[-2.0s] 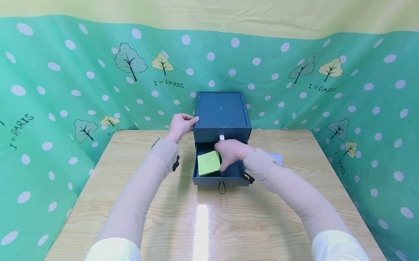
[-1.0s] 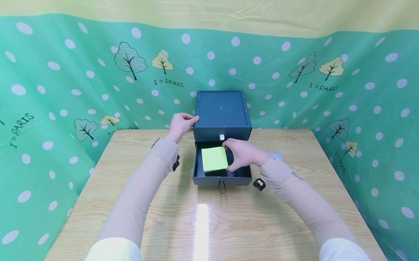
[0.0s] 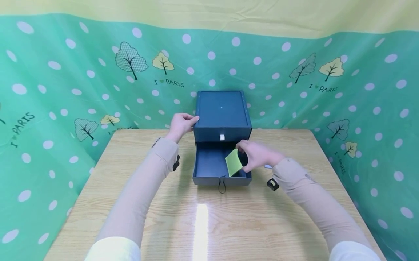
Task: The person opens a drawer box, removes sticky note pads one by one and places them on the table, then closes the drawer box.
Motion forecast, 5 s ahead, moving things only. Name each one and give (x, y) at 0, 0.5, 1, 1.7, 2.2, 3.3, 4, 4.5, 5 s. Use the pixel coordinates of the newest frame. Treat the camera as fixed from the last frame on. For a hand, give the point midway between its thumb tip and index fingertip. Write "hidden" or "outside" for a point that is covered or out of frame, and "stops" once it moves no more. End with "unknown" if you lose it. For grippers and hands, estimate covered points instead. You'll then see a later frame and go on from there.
green sticky note pad: (234, 162) (238, 157) (250, 157) (268, 160) (268, 174) (276, 178) (277, 181) stops
right hand: (238, 158) (243, 154) (256, 153) (273, 156) (272, 172) (283, 181) stops

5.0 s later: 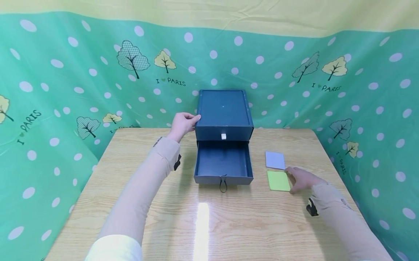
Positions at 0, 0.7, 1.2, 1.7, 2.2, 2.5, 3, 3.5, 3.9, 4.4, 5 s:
right hand: (287, 183) (281, 174) (272, 167) (261, 156) (247, 165) (236, 171) (224, 185) (219, 193) (219, 192) stops

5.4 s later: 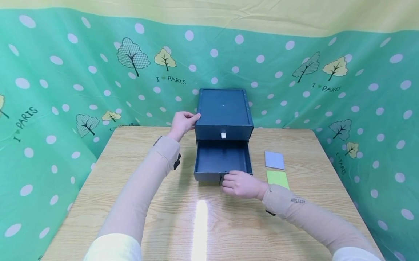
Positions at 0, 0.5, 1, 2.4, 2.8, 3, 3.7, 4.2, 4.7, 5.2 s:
gray-blue drawer with black loop: (223, 162) (224, 160) (223, 158) (223, 153) (223, 152) (223, 151) (222, 149) (223, 148) stops
right hand: (220, 187) (222, 183) (222, 179) (222, 170) (222, 167) (222, 166) (221, 163) (220, 161) (221, 158) (219, 156)

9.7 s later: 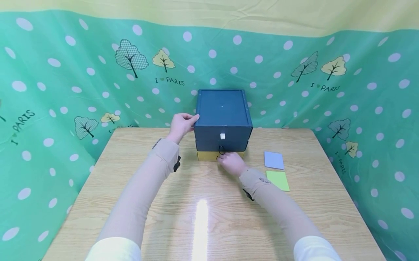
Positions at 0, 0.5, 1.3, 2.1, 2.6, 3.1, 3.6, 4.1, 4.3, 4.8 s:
right hand: (217, 162) (217, 162) (217, 163) (218, 164) (218, 167) (218, 169) (219, 174) (219, 173) (220, 175) (219, 179)

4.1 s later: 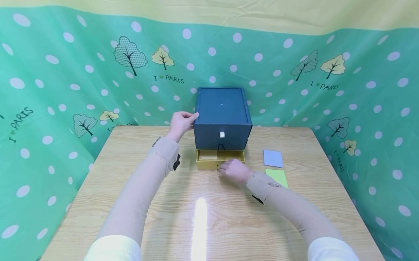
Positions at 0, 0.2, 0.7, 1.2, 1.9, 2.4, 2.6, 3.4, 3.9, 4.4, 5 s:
yellow drawer with black loop: (221, 160) (220, 161) (221, 162) (221, 164) (221, 165) (221, 166) (221, 167) (222, 168) (222, 170) (222, 172) (221, 175)
right hand: (218, 171) (219, 173) (219, 178) (219, 181) (219, 183) (219, 184) (220, 184) (219, 187) (221, 190) (221, 195) (220, 202)

